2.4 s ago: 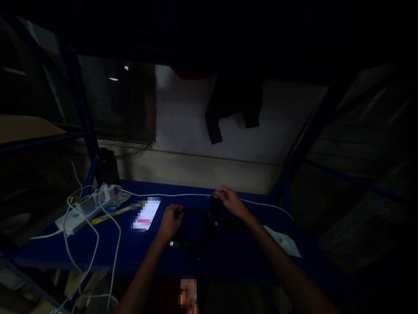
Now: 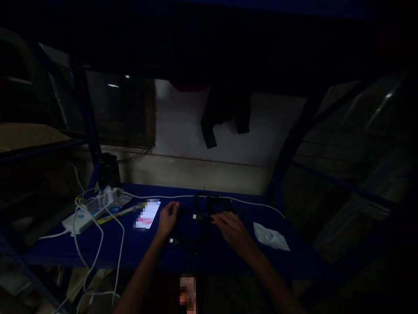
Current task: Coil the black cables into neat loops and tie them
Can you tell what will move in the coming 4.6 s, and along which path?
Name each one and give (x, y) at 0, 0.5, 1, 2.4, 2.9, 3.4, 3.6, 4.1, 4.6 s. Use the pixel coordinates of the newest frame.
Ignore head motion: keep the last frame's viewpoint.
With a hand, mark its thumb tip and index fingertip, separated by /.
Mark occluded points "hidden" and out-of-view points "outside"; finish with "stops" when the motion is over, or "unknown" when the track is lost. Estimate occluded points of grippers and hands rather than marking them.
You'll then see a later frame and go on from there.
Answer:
coiled black cable: (212, 209) (189, 223) (190, 227) hidden hidden hidden hidden hidden hidden
right hand: (216, 223)/(208, 218) (191, 245)/(184, 241) (195, 235)/(189, 233) (185, 187)/(183, 191) (187, 202)/(186, 200) (182, 211)/(182, 210) (183, 209)/(182, 209) (184, 207)/(183, 208) (186, 205)/(185, 206)

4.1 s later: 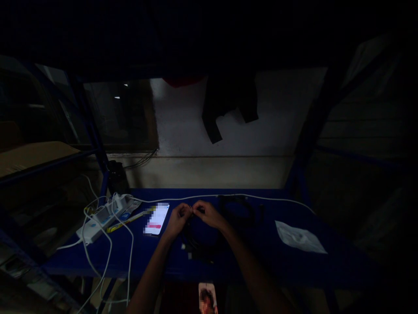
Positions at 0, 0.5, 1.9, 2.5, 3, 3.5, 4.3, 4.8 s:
coiled black cable: (236, 209) (236, 209) (237, 209) (239, 209) (231, 209) (205, 228) (206, 231) hidden
left hand: (193, 209)/(191, 211) (192, 208)/(192, 209) (172, 203)/(174, 201) (155, 204)/(156, 202) (196, 209)/(198, 208) (192, 206)/(193, 207) (192, 204)/(197, 215) (189, 208)/(195, 219)
right hand: (193, 210)/(193, 211) (195, 207)/(195, 208) (240, 223)/(238, 219) (244, 216)/(238, 214) (243, 222)/(232, 217) (212, 262)/(199, 257) (221, 226)/(214, 221) (212, 215)/(210, 214)

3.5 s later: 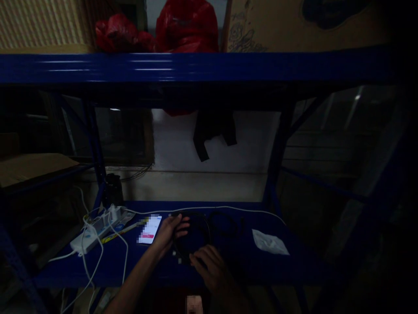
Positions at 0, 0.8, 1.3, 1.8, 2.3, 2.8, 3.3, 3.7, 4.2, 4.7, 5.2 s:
left hand: (183, 214)/(183, 217) (183, 213)/(186, 224) (179, 218)/(184, 228) (178, 219)/(180, 221) (177, 222)/(180, 223) (180, 224)/(179, 221) (220, 211)/(221, 204) (217, 214)/(215, 215) (214, 209)/(214, 209) (177, 218)/(180, 218) (176, 219)/(178, 215)
right hand: (197, 262)/(187, 257) (206, 233)/(200, 228) (199, 224)/(198, 224) (192, 205)/(192, 208) (204, 210)/(204, 212) (233, 238)/(235, 231) (233, 238)/(240, 237) (234, 235)/(237, 239) (231, 236)/(239, 238) (232, 235)/(240, 241) (234, 238)/(238, 242)

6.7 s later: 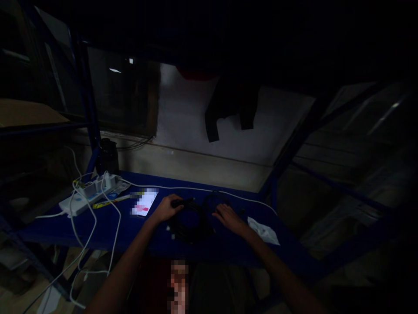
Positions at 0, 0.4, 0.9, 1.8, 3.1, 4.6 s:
bundle of coiled black cables: (189, 222) (189, 221) (195, 217) (212, 213) (215, 217) (213, 216)
thin coiled black cable: (220, 205) (222, 184) (194, 212) hidden hidden hidden
left hand: (183, 206)/(184, 201) (183, 206)/(185, 201) (192, 207)/(193, 204) (186, 197)/(186, 196) stops
right hand: (213, 214)/(217, 215) (213, 192)/(216, 190) (189, 228)/(193, 215) (205, 225)/(212, 226) (229, 220)/(232, 212) (227, 221)/(228, 215)

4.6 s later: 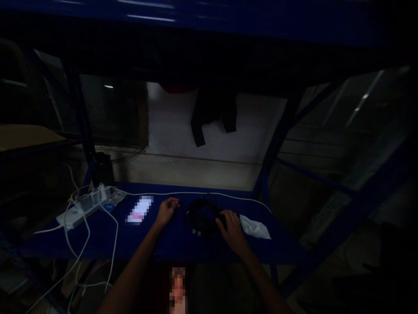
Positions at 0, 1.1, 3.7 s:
bundle of coiled black cables: (204, 216) (211, 209) (218, 208)
right hand: (218, 219)/(219, 214) (206, 224)/(209, 217) unknown

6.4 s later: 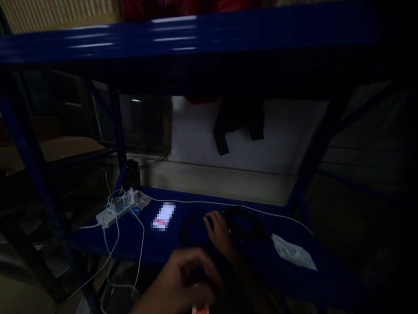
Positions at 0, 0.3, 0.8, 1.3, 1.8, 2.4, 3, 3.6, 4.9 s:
looped black cable: (195, 232) (199, 233) (201, 238) (202, 238) (202, 240) (202, 244) (203, 240) (199, 238) (199, 234)
right hand: (205, 218)/(204, 217) (208, 206)/(205, 208) (217, 249)/(220, 244) (210, 234)/(214, 228) (213, 235)/(214, 234) (217, 235)/(216, 234) (218, 234)/(217, 233) (213, 230)/(211, 230) (194, 210)/(192, 208)

